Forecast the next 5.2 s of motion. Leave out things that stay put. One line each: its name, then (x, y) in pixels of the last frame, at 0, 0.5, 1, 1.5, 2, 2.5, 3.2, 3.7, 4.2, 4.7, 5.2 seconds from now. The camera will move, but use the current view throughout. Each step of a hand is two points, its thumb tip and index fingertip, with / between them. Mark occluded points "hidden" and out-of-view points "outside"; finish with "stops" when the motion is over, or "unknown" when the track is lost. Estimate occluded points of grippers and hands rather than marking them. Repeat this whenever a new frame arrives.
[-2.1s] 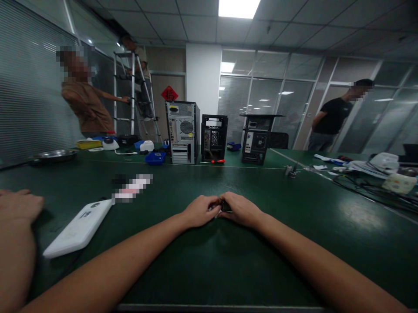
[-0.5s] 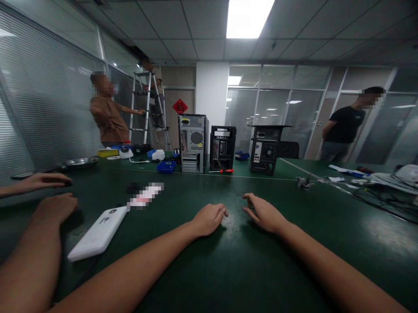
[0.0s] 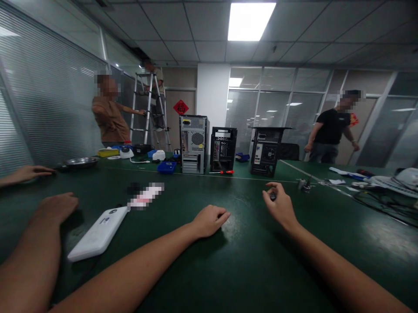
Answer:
small dark metal cylinder: (272, 197) hidden hidden hidden (316, 201) (316, 210) (316, 210) (316, 210) (317, 210) (318, 210) hidden
left hand: (231, 215)/(222, 225) (231, 218)/(234, 221) (233, 216)/(229, 225) (225, 211)/(225, 215) stops
right hand: (264, 193)/(266, 186) (236, 224)/(235, 217) (234, 220)/(233, 216) (295, 197)/(293, 198) (320, 196)/(315, 199) (318, 197)/(318, 199) (317, 204)/(316, 204) unknown

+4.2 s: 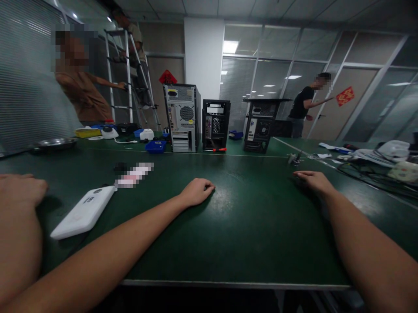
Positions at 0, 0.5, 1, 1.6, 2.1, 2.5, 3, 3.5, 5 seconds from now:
small dark metal cylinder: (303, 180) (304, 180) hidden hidden (225, 193) (226, 191) (226, 187) hidden (238, 178)
left hand: (214, 188)/(216, 190) (214, 188)/(216, 190) (214, 188)/(216, 190) (215, 189)/(218, 190) (223, 194)/(221, 200) (222, 195)/(221, 197) (222, 190)/(222, 193) (217, 191)/(219, 190) (222, 191)/(223, 191)

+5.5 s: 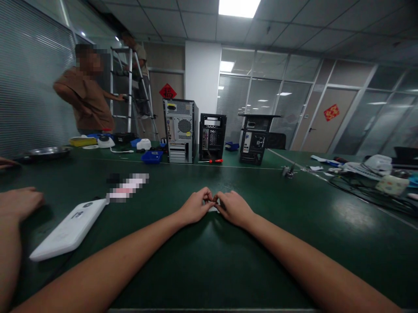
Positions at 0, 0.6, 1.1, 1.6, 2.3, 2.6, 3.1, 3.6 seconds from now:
small dark metal cylinder: (218, 201) hidden hidden (305, 198) stops
right hand: (216, 206)/(216, 202) (253, 189)/(254, 191) (300, 188)/(297, 191) (309, 189)/(308, 187) (309, 190)/(310, 190) (309, 190)/(311, 190) (306, 190)/(308, 191) (304, 190)/(307, 192)

